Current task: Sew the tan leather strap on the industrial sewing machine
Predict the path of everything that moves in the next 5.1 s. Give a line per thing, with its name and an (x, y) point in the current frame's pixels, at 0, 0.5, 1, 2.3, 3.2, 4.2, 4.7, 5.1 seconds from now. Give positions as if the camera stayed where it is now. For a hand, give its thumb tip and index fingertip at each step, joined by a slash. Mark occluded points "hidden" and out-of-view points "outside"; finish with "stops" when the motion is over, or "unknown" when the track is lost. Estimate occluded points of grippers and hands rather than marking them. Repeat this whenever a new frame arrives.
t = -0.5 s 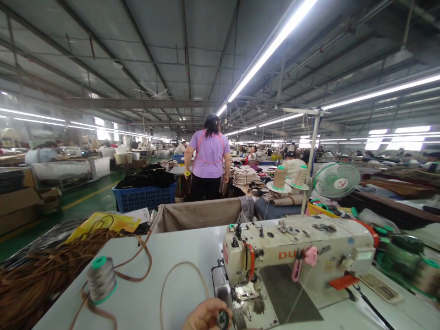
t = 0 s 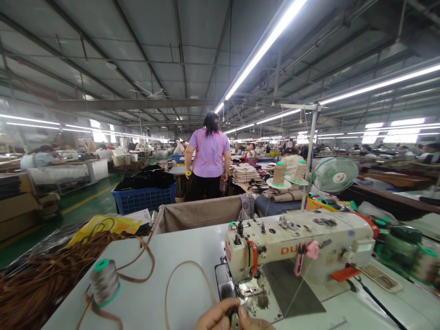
dark metal bobbin: hidden hidden (226, 314) (246, 327) (288, 219) hidden hidden hidden

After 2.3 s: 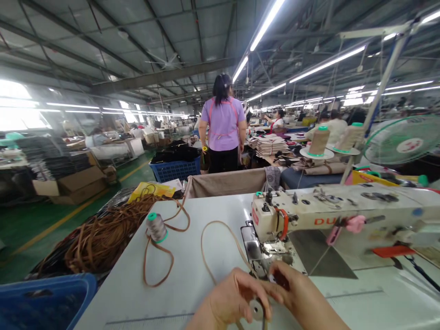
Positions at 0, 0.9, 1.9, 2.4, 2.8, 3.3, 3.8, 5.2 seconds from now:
silver metal bobbin: (256, 310) (273, 322) (271, 294) (267, 297) (271, 321) outside (275, 324) hidden
dark metal bobbin: (273, 278) (330, 192) hidden hidden hidden hidden hidden hidden
left hand: (251, 314)/(268, 310) outside/(280, 329) (266, 288)/(274, 291) (260, 286)/(270, 291) (268, 320)/(276, 312) outside (268, 327)/(277, 316) unknown
right hand: (268, 283)/(271, 283) (334, 193)/(326, 189) (382, 227)/(369, 222) (380, 240)/(378, 245) (352, 252)/(342, 250) unknown

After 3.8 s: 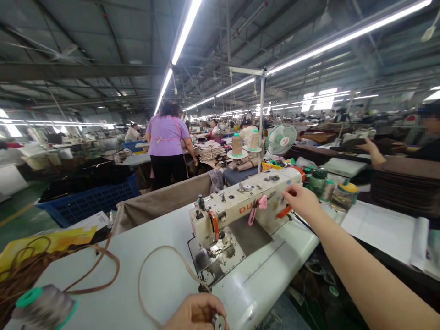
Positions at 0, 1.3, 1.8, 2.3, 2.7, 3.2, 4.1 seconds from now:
silver metal bobbin: (218, 323) hidden hidden (195, 282) (200, 282) (197, 279) (208, 286)
right hand: (282, 192)/(282, 196) (250, 181)/(249, 185) (252, 179)/(252, 185) (249, 180)/(249, 186) (247, 179)/(247, 185) (251, 178)/(251, 186) (251, 179)/(256, 183)

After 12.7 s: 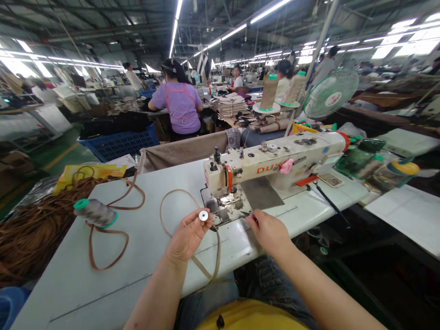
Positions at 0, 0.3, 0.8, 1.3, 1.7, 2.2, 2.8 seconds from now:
grey fabric rectangle: (261, 193) (261, 193) (261, 193) (261, 193) (269, 217) (242, 242) (311, 217)
black thread snips: (247, 214) (259, 213) (235, 226) (251, 209) (250, 193) (236, 270) (298, 216)
right hand: (248, 217)/(253, 220) (256, 218)/(263, 214) (236, 228)/(241, 228) (247, 207)/(253, 212) (253, 198)/(244, 188) (239, 260)/(221, 241) (297, 218)/(289, 202)

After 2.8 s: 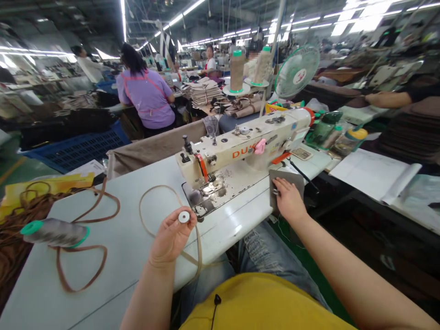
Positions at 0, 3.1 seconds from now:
grey fabric rectangle: (287, 190) (249, 191)
right hand: (276, 193)/(268, 180) (240, 197)/(228, 191)

